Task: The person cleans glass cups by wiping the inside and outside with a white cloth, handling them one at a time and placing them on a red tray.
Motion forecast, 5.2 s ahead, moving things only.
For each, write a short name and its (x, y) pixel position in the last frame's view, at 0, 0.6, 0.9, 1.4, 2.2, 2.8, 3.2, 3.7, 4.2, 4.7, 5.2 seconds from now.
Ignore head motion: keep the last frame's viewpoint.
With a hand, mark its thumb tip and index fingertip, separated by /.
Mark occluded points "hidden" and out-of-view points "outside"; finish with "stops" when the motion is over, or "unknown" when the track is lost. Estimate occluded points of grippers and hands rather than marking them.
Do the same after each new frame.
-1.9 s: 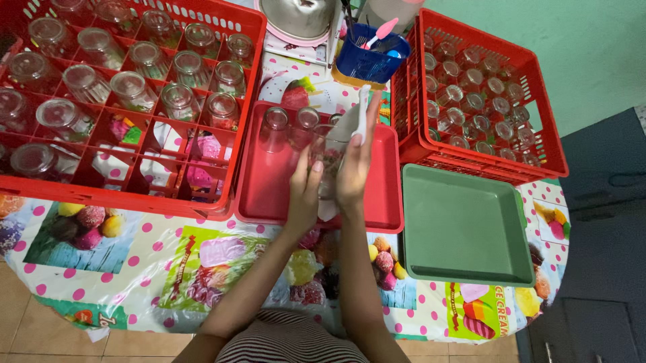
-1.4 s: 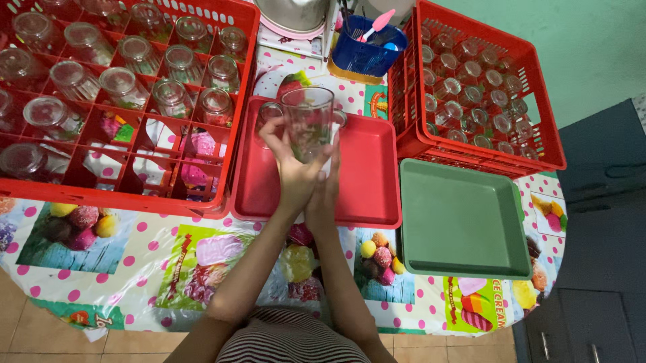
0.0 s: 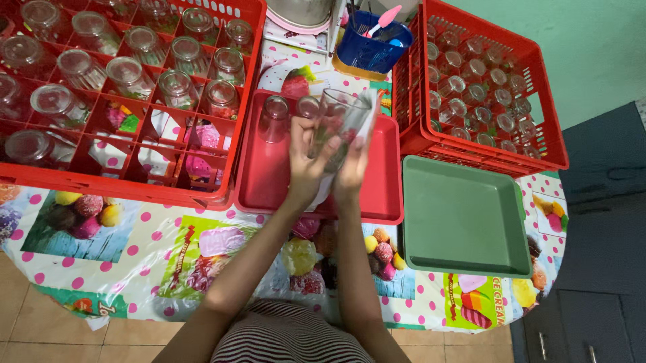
clear drinking glass with floral print: (337, 129) (322, 125) (333, 124) (342, 155) (307, 141) (305, 140) (295, 137) (297, 130) (298, 131) (314, 137) (328, 145)
white cloth: (355, 136) (339, 145) (346, 151) (372, 148) (329, 174) (322, 163) (306, 166) (306, 163) (303, 172) (319, 166) (332, 186)
left hand: (335, 139)/(318, 125) (292, 125)/(321, 111) (317, 130)/(315, 109) (344, 175)/(339, 130) (296, 126)/(297, 124) (307, 140)/(303, 132) (297, 134)/(290, 123) (296, 129)/(289, 119) (297, 129)/(286, 115) (320, 144)/(298, 125) (331, 161)/(325, 129)
right hand: (361, 137)/(364, 107) (334, 165)/(348, 133) (344, 161)/(353, 133) (400, 137)/(404, 101) (280, 194)/(290, 158) (309, 169)/(300, 160) (302, 177)/(309, 171) (307, 175)/(304, 175) (312, 178)/(300, 155) (312, 179)/(315, 157) (335, 176)/(346, 163)

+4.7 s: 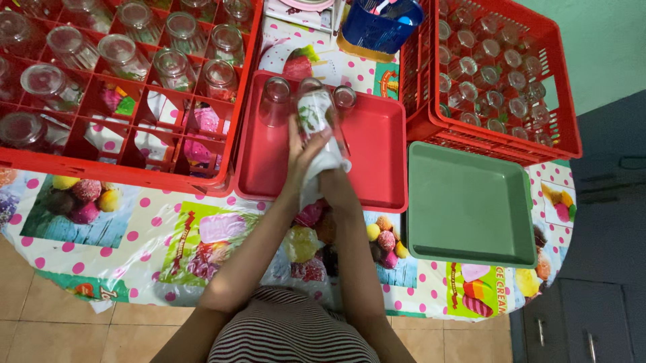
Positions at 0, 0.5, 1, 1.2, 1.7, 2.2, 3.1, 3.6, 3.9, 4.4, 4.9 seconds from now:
clear drinking glass with floral print: (319, 123) (333, 132) (333, 132) (342, 133) (348, 143) (339, 132) (332, 142) (335, 135) (336, 93) (331, 67) (329, 101)
white cloth: (323, 153) (336, 174) (344, 176) (348, 178) (353, 189) (344, 177) (350, 165) (370, 122) (357, 100) (359, 81) (350, 96)
left hand: (324, 132)/(302, 110) (336, 150)/(330, 115) (353, 150)/(326, 110) (353, 157)/(329, 109) (354, 172)/(338, 114) (354, 164)/(324, 110) (333, 168)/(311, 126) (342, 167)/(331, 110) (347, 118)/(321, 69) (342, 84)/(319, 58) (342, 131)/(327, 82)
right hand: (316, 167)/(319, 144) (340, 164)/(351, 151) (310, 183)/(319, 167) (333, 172)/(334, 152) (352, 175)/(352, 164) (324, 180)/(326, 155) (363, 124)/(362, 145) (393, 115)/(377, 94) (357, 113)/(377, 77) (349, 99)/(338, 87) (349, 110)/(333, 117)

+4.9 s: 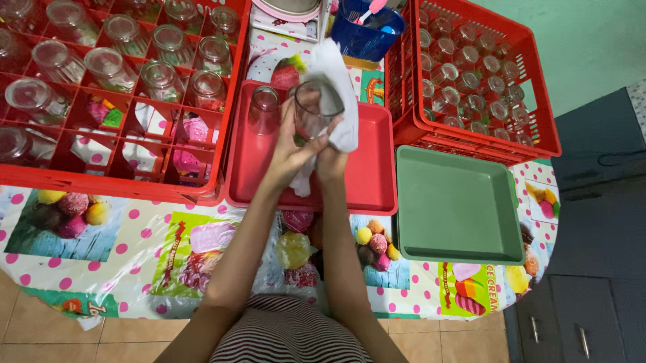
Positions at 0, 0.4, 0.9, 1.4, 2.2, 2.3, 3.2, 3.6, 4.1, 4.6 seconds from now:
clear drinking glass with floral print: (316, 109) (326, 111) (332, 131) (332, 138) (343, 138) (347, 138) (338, 149) (332, 172) (322, 143) (319, 135)
white cloth: (336, 103) (337, 139) (353, 134) (345, 148) (340, 155) (343, 158) (368, 139) (367, 152) (338, 168) (347, 141)
left hand: (329, 138)/(313, 91) (320, 126)/(307, 104) (305, 133)/(310, 117) (311, 123)/(309, 134) (299, 110)/(306, 121) (311, 119)/(313, 121) (327, 172)/(318, 129) (313, 197)/(320, 150) (316, 171)/(298, 128) (292, 152)/(307, 119)
right hand: (336, 117)/(320, 124) (323, 137)/(321, 130) (338, 143)/(335, 143) (323, 144)/(335, 123) (334, 151)/(345, 137) (352, 149)/(353, 138) (364, 168)/(350, 158) (349, 187)/(338, 181) (330, 179)/(318, 176) (336, 171)/(320, 157)

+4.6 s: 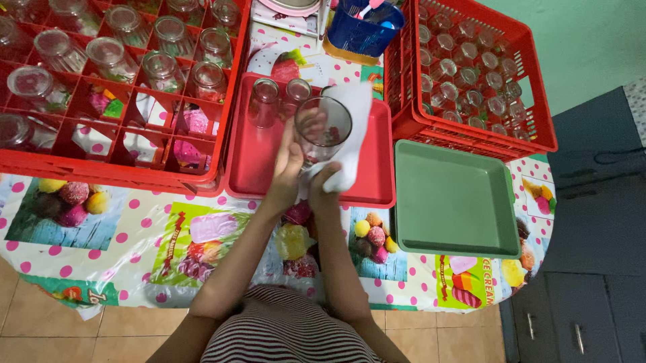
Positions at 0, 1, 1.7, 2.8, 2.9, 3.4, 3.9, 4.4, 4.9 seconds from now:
clear drinking glass with floral print: (322, 129) (306, 142) (323, 104) (321, 144) (309, 155) (305, 142) (314, 149) (314, 164) (310, 161)
white cloth: (349, 136) (322, 167) (336, 137) (348, 139) (338, 157) (323, 174) (320, 188) (316, 193) (315, 184)
left hand: (296, 143)/(310, 111) (282, 151)/(291, 120) (294, 116)/(304, 84) (298, 129)/(302, 129) (298, 131)/(301, 135) (222, 95)/(266, 99) (299, 117)/(313, 105) (310, 128)/(322, 127) (296, 121)/(303, 132)
right hand: (338, 166)/(322, 152) (307, 179)/(293, 164) (337, 142)/(327, 127) (332, 148)/(321, 146) (334, 147)/(326, 138) (316, 165)/(310, 165) (347, 163)/(310, 158) (291, 200)/(294, 191) (286, 198)/(294, 189)

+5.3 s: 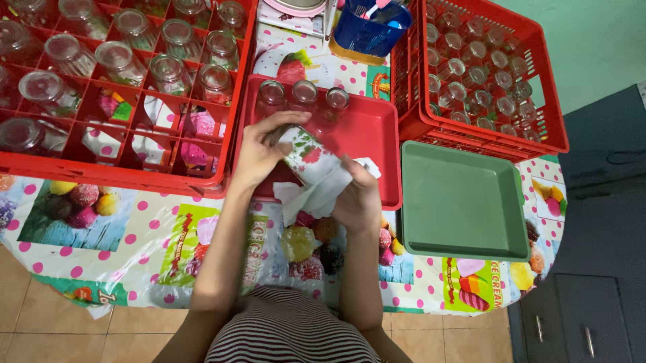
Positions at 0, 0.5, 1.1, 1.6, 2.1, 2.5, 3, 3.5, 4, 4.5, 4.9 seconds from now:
clear drinking glass with floral print: (308, 156) (311, 168) (295, 114) (321, 129) (303, 113) (294, 106) (325, 147) (326, 129) (322, 151) (284, 135) (277, 139)
white cloth: (321, 187) (348, 178) (321, 151) (349, 132) (323, 153) (314, 160) (356, 152) (351, 160) (373, 146) (309, 182) (318, 180)
left hand: (300, 145)/(302, 116) (302, 172)/(297, 161) (293, 142)/(286, 112) (316, 164)/(304, 124) (310, 145)/(287, 104) (307, 142)/(280, 105) (320, 180)/(310, 143) (330, 170)/(303, 124) (315, 179)/(297, 125) (273, 138)/(257, 111) (295, 147)/(265, 121)
right hand: (349, 164)/(326, 153) (338, 183)/(329, 171) (313, 137)/(311, 113) (342, 136)/(331, 126) (328, 149)/(310, 138) (337, 148)/(314, 133) (362, 154)/(341, 141) (330, 162)/(325, 149) (384, 157)/(392, 134) (300, 185)/(290, 171) (322, 157)/(320, 161)

